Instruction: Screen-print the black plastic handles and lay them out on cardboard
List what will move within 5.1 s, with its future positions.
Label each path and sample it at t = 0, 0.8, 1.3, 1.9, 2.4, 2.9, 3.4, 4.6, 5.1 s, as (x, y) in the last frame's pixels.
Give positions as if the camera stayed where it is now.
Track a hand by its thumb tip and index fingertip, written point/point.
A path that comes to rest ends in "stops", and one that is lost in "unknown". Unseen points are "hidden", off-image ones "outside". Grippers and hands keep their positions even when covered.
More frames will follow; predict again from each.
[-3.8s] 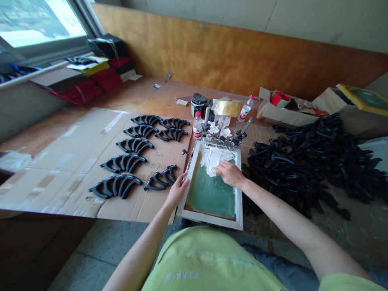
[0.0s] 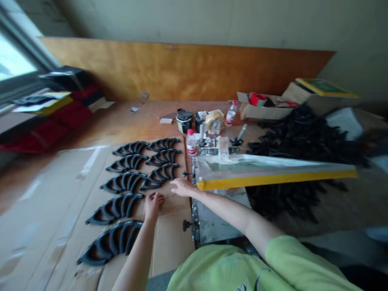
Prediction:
screen-printing frame with green mesh: (261, 170) (261, 170) (263, 167) (235, 204) (233, 203) (245, 209) (265, 169) stops
small ink-covered squeegee: (223, 146) (223, 146) (223, 146) (226, 159) (234, 181) (228, 158) (230, 147) stops
black plastic handle: hidden (260, 180) (230, 184) hidden hidden hidden (231, 184) (179, 199) (184, 200)
black plastic handle: hidden hidden hidden hidden hidden hidden hidden (256, 183) (232, 184)
left hand: (159, 192)/(160, 192) (186, 195)/(182, 193) (197, 162)/(199, 164) (206, 203)/(197, 193) (205, 203)/(199, 196) (207, 200)/(201, 192) (211, 179)/(211, 177) (180, 196)/(182, 205) (183, 189)/(182, 198)
right hand: (173, 190)/(169, 183) (254, 181)/(256, 182) (231, 188)/(225, 186) (230, 162)/(227, 155) (235, 184)/(232, 186) (230, 163)/(225, 152) (234, 187)/(232, 183) (253, 185)/(251, 182) (234, 186)/(230, 185)

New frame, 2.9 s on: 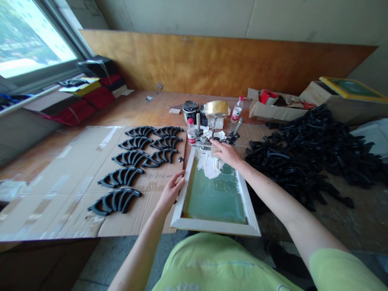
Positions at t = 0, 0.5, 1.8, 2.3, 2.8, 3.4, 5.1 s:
screen-printing frame with green mesh: (215, 190) (228, 152) (228, 152) (228, 152) (222, 178) (213, 188) (216, 150)
small ink-covered squeegee: (216, 148) (219, 137) (219, 137) (219, 137) (219, 137) (214, 172) (225, 142)
black plastic handle: hidden (216, 173) (169, 179) stops
black plastic handle: hidden hidden (244, 178) (217, 173) hidden hidden (162, 185)
left hand: (186, 178)/(186, 173) (191, 161)/(195, 162) (171, 176)/(172, 185) (173, 169)/(171, 178) (178, 160)/(187, 162) (188, 184)/(187, 179) (166, 185)/(166, 197)
right hand: (217, 153)/(214, 142) (220, 176)/(219, 173) (241, 179)/(240, 177) (220, 176)/(216, 174) unknown

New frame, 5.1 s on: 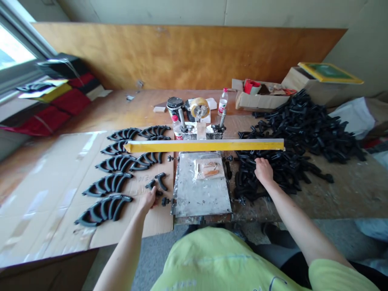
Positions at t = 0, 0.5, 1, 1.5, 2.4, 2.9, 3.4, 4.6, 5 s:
screen-printing frame with green mesh: (204, 145) (209, 142) (207, 181) (206, 183) (208, 167) (199, 148) (199, 148) (211, 143) (206, 176)
small ink-covered squeegee: (201, 131) (201, 131) (201, 131) (195, 166) (200, 133) stops
black plastic handle: (259, 162) (205, 169) hidden hidden hidden (187, 183) (153, 194) hidden (145, 191)
black plastic handle: hidden hidden hidden hidden hidden hidden (230, 165) (204, 168) hidden
left hand: (157, 187)/(158, 199) (157, 138)/(169, 142) (170, 173)/(175, 170) (178, 182)/(177, 176) (159, 156)/(171, 157) (187, 180)/(193, 185) (154, 192)/(156, 202) (158, 143)/(166, 143) (164, 166)/(172, 164)
right hand: (260, 167)/(255, 163) (209, 170)/(204, 169) (230, 153)/(225, 149) (206, 165)/(203, 167) (223, 137)/(221, 133) (198, 184)/(196, 182) (228, 167)/(229, 166) (206, 171)/(205, 161) unknown

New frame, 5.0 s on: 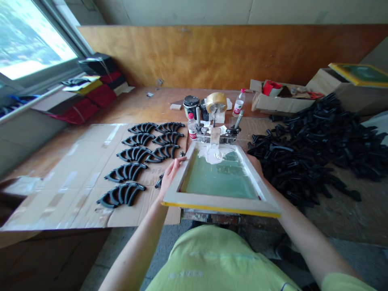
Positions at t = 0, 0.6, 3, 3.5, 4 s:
screen-printing frame with green mesh: (218, 175) (214, 181) (230, 145) (230, 145) (221, 179)
small ink-covered squeegee: (215, 136) (213, 162) (217, 130) stops
black plastic handle: hidden hidden (229, 165) (216, 167) hidden
left hand: (179, 160)/(186, 159) (190, 177)/(188, 171) (162, 183)/(165, 189) (168, 156)/(171, 158) (184, 165)/(187, 166)

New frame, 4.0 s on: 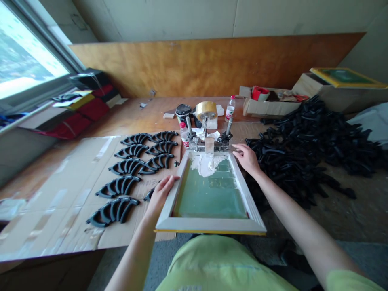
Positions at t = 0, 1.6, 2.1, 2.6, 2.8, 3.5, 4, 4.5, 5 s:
screen-printing frame with green mesh: (210, 189) (209, 173) (194, 151) stops
black plastic handle: (169, 184) (169, 184) (169, 184) (169, 184) (169, 181) (171, 181) (170, 176) stops
black plastic handle: (164, 188) (164, 188) (164, 188) (164, 188) (163, 186) (165, 186) (165, 180) stops
black plastic handle: (152, 193) (152, 193) (152, 193) (152, 193) (153, 191) (156, 192) (156, 185) (156, 182) (155, 181)
black plastic handle: (148, 197) (148, 197) (148, 197) (148, 197) (147, 198) (150, 198) (151, 190) (150, 187) (148, 184)
black plastic handle: hidden hidden (211, 175) (165, 204) (141, 214) (143, 206) (143, 196) (143, 193) (141, 190)
left hand: (174, 177)/(178, 177) (167, 164)/(175, 162) (192, 184)/(196, 185) (161, 199)/(171, 204) (142, 210)/(154, 217) (146, 204)/(155, 210) (148, 196)/(155, 201) (148, 193)/(153, 198) (147, 190)/(150, 195)
right hand: (233, 152)/(230, 145) (231, 143)/(230, 138) (218, 176)/(216, 174) (173, 200)/(171, 200) (166, 192)/(165, 192) (161, 194)/(167, 188) (164, 185)/(167, 181) stops

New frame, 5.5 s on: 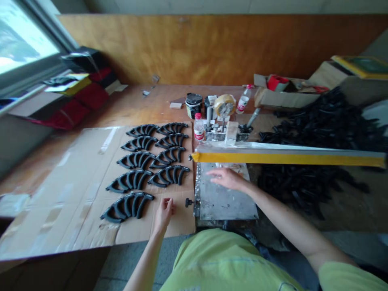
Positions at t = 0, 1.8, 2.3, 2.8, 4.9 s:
screen-printing frame with green mesh: (273, 155) (245, 173) (229, 186) (229, 186) (236, 142)
small ink-covered squeegee: (232, 133) (232, 133) (233, 150) (238, 173) (261, 141)
left hand: (172, 198)/(172, 201) (200, 163)/(206, 164) (206, 187)/(200, 179) (205, 187)/(200, 180) (183, 187)/(181, 194)

